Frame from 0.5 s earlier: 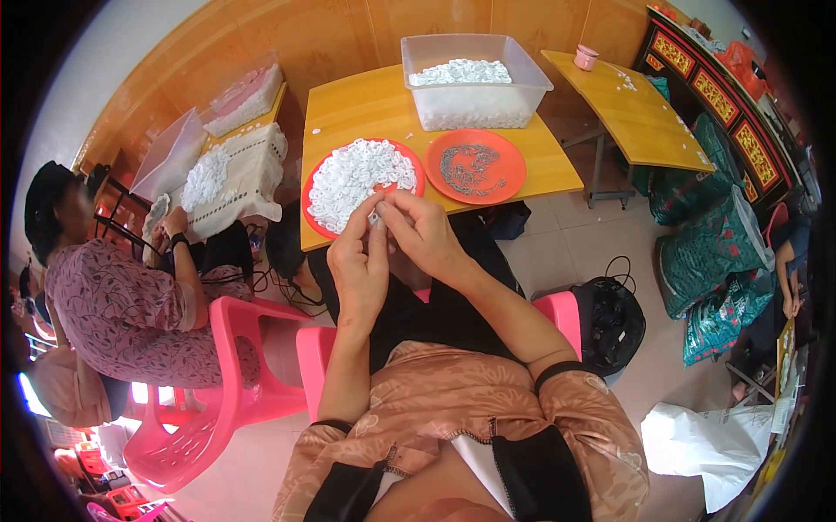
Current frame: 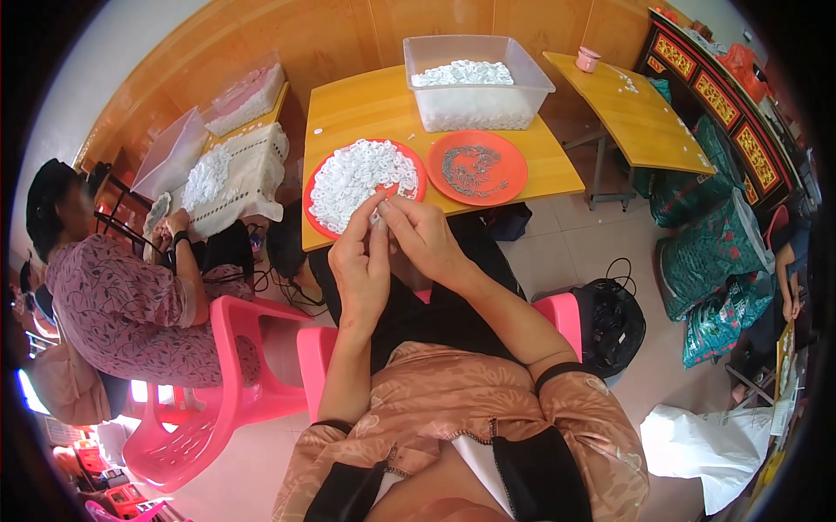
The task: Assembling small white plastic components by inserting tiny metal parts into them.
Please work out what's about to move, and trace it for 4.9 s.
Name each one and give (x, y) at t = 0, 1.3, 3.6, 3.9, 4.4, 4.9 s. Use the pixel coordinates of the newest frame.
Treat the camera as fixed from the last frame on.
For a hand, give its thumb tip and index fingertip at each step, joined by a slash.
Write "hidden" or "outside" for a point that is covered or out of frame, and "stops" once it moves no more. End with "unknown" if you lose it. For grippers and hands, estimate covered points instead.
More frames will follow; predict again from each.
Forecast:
tiny metal insert: hidden hidden hidden hidden (412, 200) (399, 232)
left hand: (384, 221)/(386, 197) (306, 210)/(314, 193) (392, 229)/(403, 216) (392, 231)/(396, 214) (388, 233)/(397, 217) (392, 237)/(389, 209)
right hand: (389, 207)/(391, 225) (398, 172)/(394, 175) (471, 161)/(479, 157) (469, 167)/(477, 161) (427, 202)/(425, 196) (417, 231)/(407, 214)

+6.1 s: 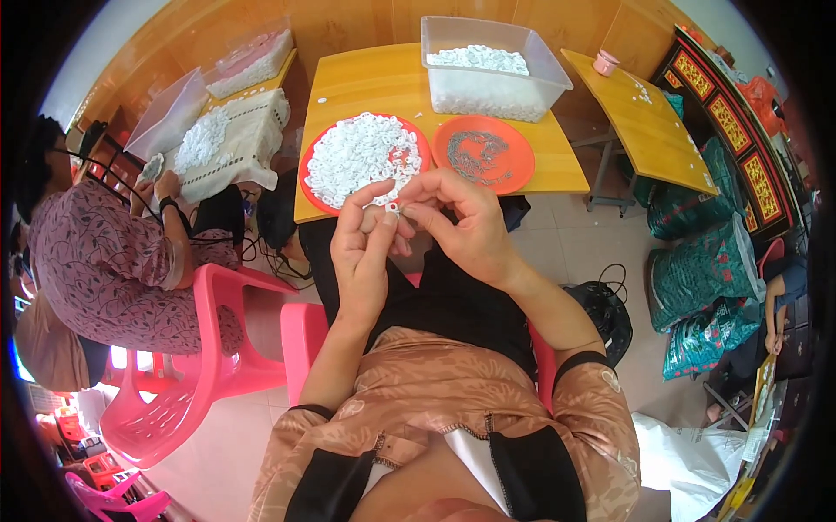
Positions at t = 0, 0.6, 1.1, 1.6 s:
small white plastic component: (391, 207) (402, 213) (411, 208) (406, 206)
tiny metal insert: (400, 210) (406, 212) (417, 205) (416, 206)
left hand: (391, 215)/(390, 187) (402, 220)/(406, 204) (409, 215)/(411, 199) (405, 214)/(405, 197)
right hand: (417, 211)/(413, 196) (420, 209)/(444, 205) (426, 201)/(427, 188) (425, 207)/(420, 206)

